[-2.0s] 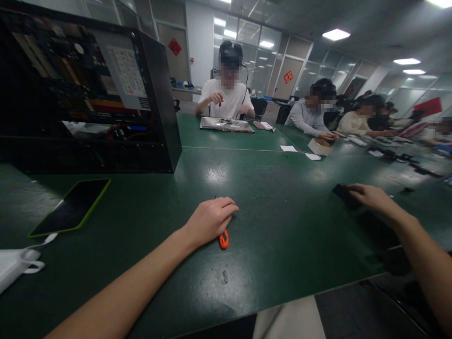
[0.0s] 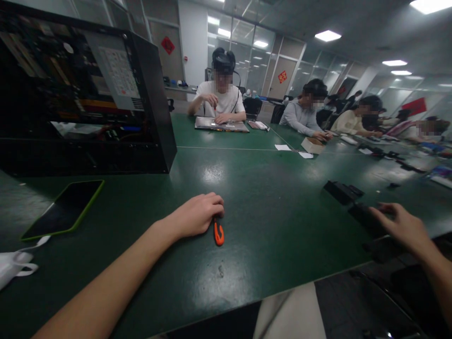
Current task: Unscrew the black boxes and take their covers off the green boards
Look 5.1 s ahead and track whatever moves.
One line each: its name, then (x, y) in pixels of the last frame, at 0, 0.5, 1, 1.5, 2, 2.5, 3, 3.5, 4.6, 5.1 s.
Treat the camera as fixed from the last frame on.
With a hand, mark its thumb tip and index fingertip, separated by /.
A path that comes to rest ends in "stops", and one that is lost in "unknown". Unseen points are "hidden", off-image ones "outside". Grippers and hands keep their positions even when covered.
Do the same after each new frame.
orange and black screwdriver: (218, 226) (232, 216) (230, 193) (270, 183) (257, 193) (242, 189) (236, 187) (248, 179) (244, 180) (270, 191)
black box with green board: (367, 219) (338, 211) (236, 214) (237, 215) (238, 215) (239, 215) (237, 217) (238, 215) (235, 220) (237, 221)
flat black box cover: (369, 214) (339, 206) (236, 208) (237, 210) (238, 210) (238, 210) (236, 212) (238, 210) (235, 214) (238, 217)
left hand: (213, 214)/(220, 219) (224, 211)/(230, 210) (223, 200)/(230, 191) (237, 221)/(239, 200) (238, 219)/(241, 205) (239, 221)/(240, 206) (235, 219)/(240, 206) (235, 219)/(240, 205) (235, 223)/(238, 210) (247, 229)/(247, 208)
right hand: (370, 209)/(376, 209) (337, 216)/(345, 213) (237, 219)/(233, 198) (287, 163)/(278, 171) (271, 175)/(267, 181) (244, 181)/(246, 178) (237, 198)/(231, 202) (251, 186)/(248, 188) (253, 185)/(239, 189) (271, 175)/(278, 185)

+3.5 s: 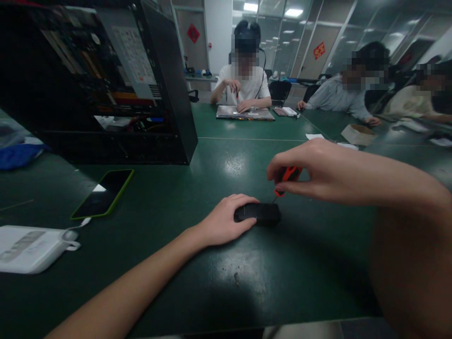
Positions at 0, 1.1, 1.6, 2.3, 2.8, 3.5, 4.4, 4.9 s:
orange and black screwdriver: (280, 188) (276, 187) (305, 198) (295, 203) (300, 201) (289, 210) (298, 226) (298, 223)
left hand: (254, 221)/(261, 204) (254, 226)/(259, 210) (269, 235)/(269, 210) (268, 231)/(267, 214) (268, 231)/(266, 214) (268, 231)/(266, 213) (269, 231)/(265, 213) (259, 229)/(260, 211)
right hand: (278, 187)/(273, 190) (280, 186)/(261, 189) (306, 174)/(314, 187) (299, 178)/(315, 195) (303, 178)/(322, 194) (285, 185)/(300, 201) (296, 232)/(298, 231) (297, 230)/(300, 231)

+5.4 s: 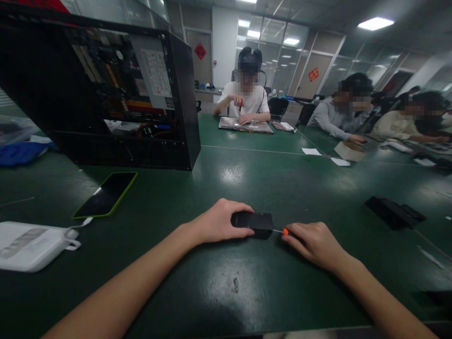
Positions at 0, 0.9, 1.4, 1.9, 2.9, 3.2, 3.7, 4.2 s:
orange and black screwdriver: (286, 232) (279, 228) (277, 230) (272, 231) (272, 230) (271, 231) (269, 237) (249, 242)
right hand: (284, 238)/(288, 239) (277, 235)/(283, 232) (275, 237)/(283, 233) (269, 239)/(282, 238) (269, 238)/(284, 238) (268, 237)/(282, 238) (271, 246)/(267, 234) (264, 284)/(248, 242)

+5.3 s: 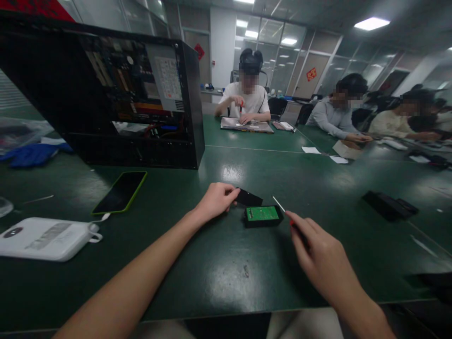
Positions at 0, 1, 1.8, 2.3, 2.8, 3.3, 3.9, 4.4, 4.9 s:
orange and black screwdriver: (287, 214) (284, 202) stops
black box with green board: (263, 217) (258, 215) (425, 239) stops
flat black box cover: (247, 198) (242, 200) (246, 207) (292, 235) (386, 213) (427, 231) (425, 234) (424, 233) (420, 230)
left hand: (240, 190)/(237, 202) (238, 201)/(238, 190) (241, 199)/(242, 202) (273, 231)/(282, 230) (274, 236)/(280, 222) (272, 233)/(277, 225) (272, 236)/(276, 229) (273, 237)/(276, 232) (274, 240)/(274, 236)
right hand: (293, 232)/(284, 213) (263, 226)/(257, 205) (415, 237)/(431, 243) (309, 225)/(292, 216) (377, 224)/(363, 212) (417, 229)/(420, 224) (425, 236)/(424, 229) (422, 234)/(418, 229) (418, 230)/(420, 231)

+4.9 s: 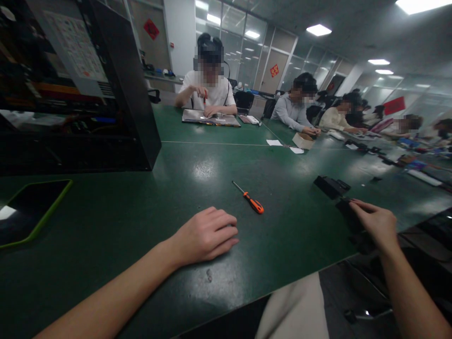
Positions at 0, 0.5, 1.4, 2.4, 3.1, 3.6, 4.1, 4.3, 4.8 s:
orange and black screwdriver: (248, 197) (248, 197) (248, 197) (248, 197) (248, 197) (241, 193) (244, 192) (241, 176) (255, 188)
black box with cover: (328, 187) (328, 187) (328, 187) (289, 171) (215, 206) (218, 211) (218, 211) (218, 210) (224, 217)
right hand: (351, 205)/(352, 204) (366, 215)/(362, 211) (368, 219)/(365, 215) (292, 177)/(296, 170) (219, 217)/(219, 208) (231, 199)/(233, 197) (248, 199)/(252, 200) (248, 178)/(249, 178) (261, 171)/(261, 177)

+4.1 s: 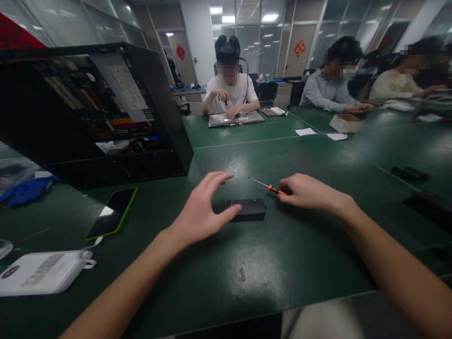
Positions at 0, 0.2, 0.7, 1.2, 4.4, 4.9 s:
orange and black screwdriver: (273, 189) (266, 173) (280, 185) (263, 183) hidden (235, 196)
left hand: (239, 207)/(237, 182) (249, 212)/(247, 193) (262, 222)/(259, 207) (263, 224)/(259, 209) (254, 229)/(251, 209) (250, 229)/(249, 211)
right hand: (277, 197)/(283, 197) (275, 175)/(276, 175) (288, 167)/(289, 173) (265, 171)/(268, 170) unknown

